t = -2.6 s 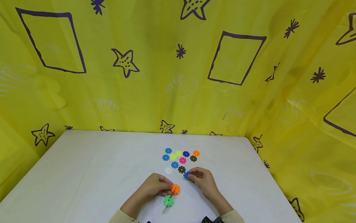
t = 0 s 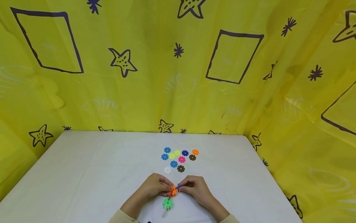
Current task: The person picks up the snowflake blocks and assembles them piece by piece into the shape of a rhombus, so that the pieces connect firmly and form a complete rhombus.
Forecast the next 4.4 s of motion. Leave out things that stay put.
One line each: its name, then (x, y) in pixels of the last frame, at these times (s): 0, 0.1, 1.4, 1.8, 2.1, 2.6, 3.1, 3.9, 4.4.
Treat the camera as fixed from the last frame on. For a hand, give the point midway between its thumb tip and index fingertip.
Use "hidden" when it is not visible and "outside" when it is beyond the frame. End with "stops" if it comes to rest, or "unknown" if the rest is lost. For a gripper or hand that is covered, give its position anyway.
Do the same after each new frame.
chain of connected snowflake blocks: (170, 199) (170, 199) (171, 199) (176, 203) stops
right hand: (180, 188) (180, 188) (181, 185) (180, 185) (179, 186) (180, 185) (187, 170) (183, 169) (183, 170)

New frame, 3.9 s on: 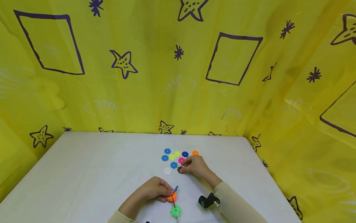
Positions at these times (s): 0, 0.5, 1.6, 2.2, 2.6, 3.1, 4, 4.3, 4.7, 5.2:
chain of connected snowflake blocks: (175, 206) (174, 206) (175, 205) (175, 205) (174, 206) (174, 206) (173, 205) (173, 206) (172, 207) (169, 210)
brown snowflake block: (180, 169) (181, 169) (182, 180) (180, 183) (179, 184) (179, 185) (179, 186) (179, 185) (177, 186) (173, 189)
right hand: (183, 170) (183, 171) (184, 177) (183, 180) (181, 182) (181, 182) (181, 183) (181, 183) (180, 183) (176, 188)

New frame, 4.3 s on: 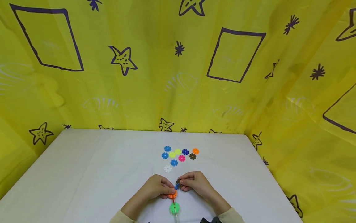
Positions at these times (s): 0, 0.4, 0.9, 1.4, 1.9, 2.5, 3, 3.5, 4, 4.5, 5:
chain of connected snowflake blocks: (173, 204) (172, 204) (169, 208) (169, 208) (169, 208) (165, 211) stops
blue snowflake block: (176, 187) (174, 188) (171, 191) (170, 191) (170, 192) (165, 195) stops
brown snowflake block: (179, 183) (177, 184) (173, 187) (173, 187) (173, 188) (169, 190) stops
white snowflake block: (167, 168) (167, 168) (167, 168) (167, 168) (167, 168) (167, 168) (167, 168) (167, 168) (169, 169) (171, 171) (174, 174)
right hand: (181, 181) (180, 181) (176, 186) (177, 185) (179, 182) (175, 170) (171, 168) (170, 169) (171, 170) (176, 169) (178, 174)

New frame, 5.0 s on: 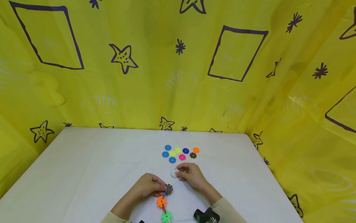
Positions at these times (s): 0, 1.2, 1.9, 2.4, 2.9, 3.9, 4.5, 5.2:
white snowflake block: (175, 173) (175, 181) (175, 182) stops
right hand: (178, 173) (178, 181) (177, 183) (177, 182) (175, 183) (173, 185) (173, 183) (179, 178)

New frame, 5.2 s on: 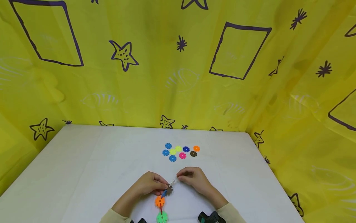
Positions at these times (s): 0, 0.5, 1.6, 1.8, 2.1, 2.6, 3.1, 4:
brown snowflake block: (194, 154) (194, 154) (192, 154) (193, 154) (194, 155) (194, 157) (191, 164) (180, 169)
right hand: (180, 177) (190, 163) (196, 154) (196, 154) (197, 155) (197, 157) (194, 162) (182, 167)

